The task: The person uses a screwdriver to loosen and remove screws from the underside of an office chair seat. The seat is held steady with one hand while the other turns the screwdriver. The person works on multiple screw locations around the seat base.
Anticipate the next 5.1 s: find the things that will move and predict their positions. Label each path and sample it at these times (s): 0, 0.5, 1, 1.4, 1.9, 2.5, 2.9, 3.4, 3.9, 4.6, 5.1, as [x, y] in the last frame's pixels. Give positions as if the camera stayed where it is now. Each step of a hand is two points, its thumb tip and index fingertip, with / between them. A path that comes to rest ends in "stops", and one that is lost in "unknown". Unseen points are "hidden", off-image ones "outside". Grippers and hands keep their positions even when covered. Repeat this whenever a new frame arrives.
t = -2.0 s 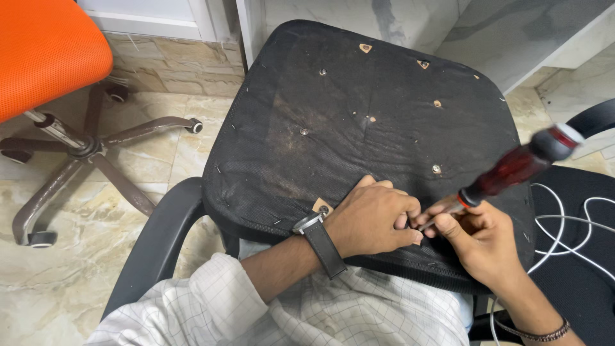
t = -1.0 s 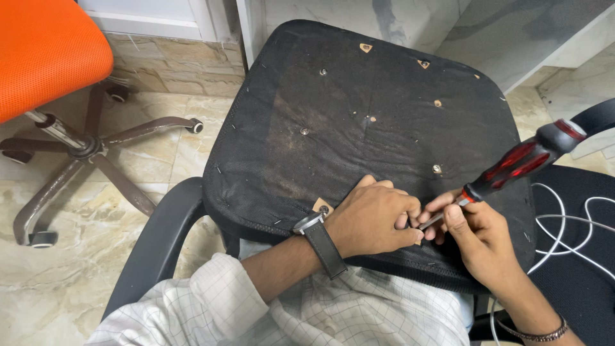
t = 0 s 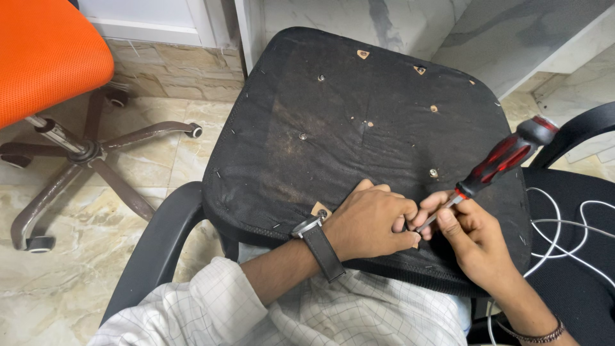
red and black screwdriver: [484, 174] [498, 183] [504, 187] [489, 178] [489, 179] [481, 171] [472, 167] [480, 173] [487, 179] stops
right hand: [441, 212]/[423, 207] [441, 214]/[430, 210] [436, 219]/[433, 217] [448, 211]/[427, 206] [444, 215]/[429, 203] [438, 215]/[432, 204] [438, 212]/[429, 205] [446, 209]/[426, 213] [434, 215]/[433, 215] stops

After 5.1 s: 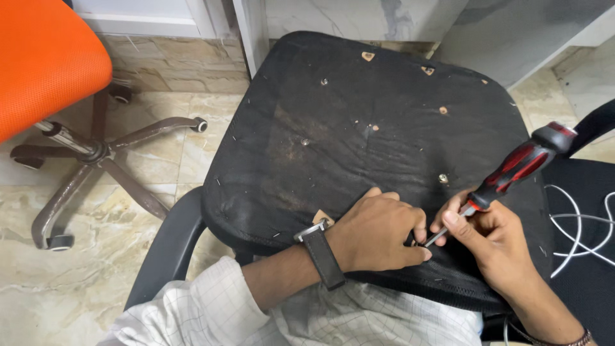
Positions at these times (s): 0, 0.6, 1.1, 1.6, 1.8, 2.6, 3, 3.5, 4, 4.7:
red and black screwdriver: [500, 182] [506, 182] [511, 185] [495, 187] [492, 186] [480, 183] [504, 176] [508, 193] [483, 175] [499, 187]
left hand: [425, 260]/[415, 242] [422, 249]/[411, 240] [418, 251]/[403, 243] [419, 253]/[406, 241] [419, 251]/[406, 240] [414, 250]/[404, 241] [420, 253]/[413, 238] [418, 252]/[412, 236] [421, 249]/[401, 236] [419, 248]/[411, 232]
right hand: [449, 216]/[444, 216] [453, 203]/[444, 206] [462, 203]/[449, 205] [448, 210]/[435, 211] [447, 208]/[433, 210] [441, 205]/[427, 208] [459, 195]/[445, 190] [452, 223]/[431, 224] [444, 214]/[427, 209] [434, 221]/[428, 219]

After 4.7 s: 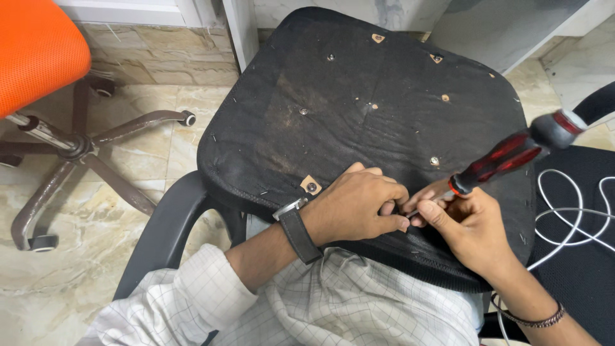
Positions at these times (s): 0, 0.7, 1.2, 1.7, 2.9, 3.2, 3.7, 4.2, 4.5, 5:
red and black screwdriver: [487, 166] [479, 161] [485, 161] [446, 160] [470, 150] [457, 150] [469, 156] [488, 162] stops
left hand: [409, 229]/[401, 214] [405, 227]/[393, 215] [405, 224]/[390, 217] [404, 223]/[388, 214] [406, 226]/[390, 214] [408, 230]/[389, 216] [406, 224]/[393, 214] [406, 221]/[399, 211] stops
right hand: [423, 203]/[418, 201] [430, 202]/[410, 195] [433, 200]/[410, 190] [415, 205]/[403, 201] [423, 196]/[411, 191] [417, 202]/[410, 195] [427, 200]/[419, 192] [434, 194]/[423, 198] [433, 193]/[422, 197] [441, 191]/[418, 194]

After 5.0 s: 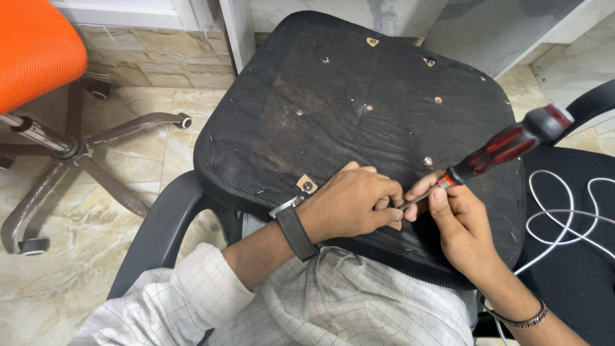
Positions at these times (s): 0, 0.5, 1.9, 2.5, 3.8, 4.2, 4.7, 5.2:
red and black screwdriver: [480, 161] [469, 153] [471, 154] [468, 159] [460, 155] [462, 156] [461, 155] [473, 160]

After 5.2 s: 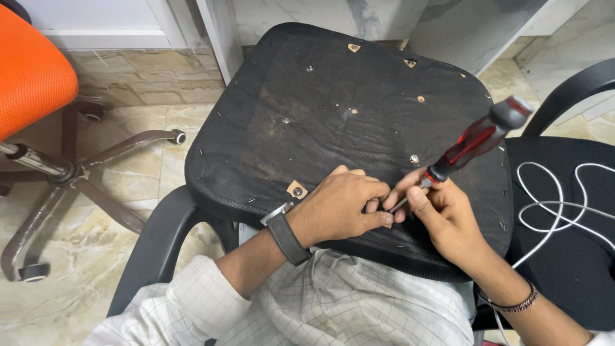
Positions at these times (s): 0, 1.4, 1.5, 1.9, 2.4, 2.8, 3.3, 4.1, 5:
red and black screwdriver: [456, 156] [442, 151] [441, 154] [442, 151] [442, 158] [443, 164] [443, 159] [451, 162] [432, 149]
right hand: [413, 190]/[398, 191] [419, 186]/[395, 187] [413, 187]/[396, 191] [413, 185]/[393, 180] [401, 198]/[395, 194] [403, 197]/[396, 197] [403, 196]/[396, 194] [401, 197]/[397, 200] [417, 183]/[386, 189]

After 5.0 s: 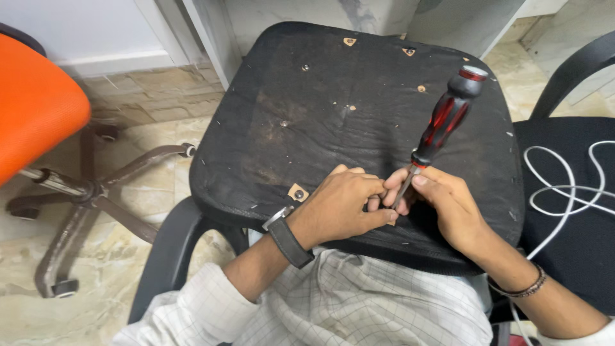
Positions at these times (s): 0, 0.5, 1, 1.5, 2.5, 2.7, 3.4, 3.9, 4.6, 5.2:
red and black screwdriver: [432, 139] [425, 143] [426, 144] [429, 145] [416, 141] [417, 145] [425, 139] [430, 137] [429, 134] [426, 131]
right hand: [420, 176]/[389, 185] [403, 186]/[395, 186] [403, 186]/[396, 185] [402, 186]/[397, 187] [405, 182]/[390, 185] [402, 182]/[391, 187] [412, 172]/[391, 187] [410, 172]/[394, 187] [417, 172]/[398, 182] [408, 180]/[394, 181]

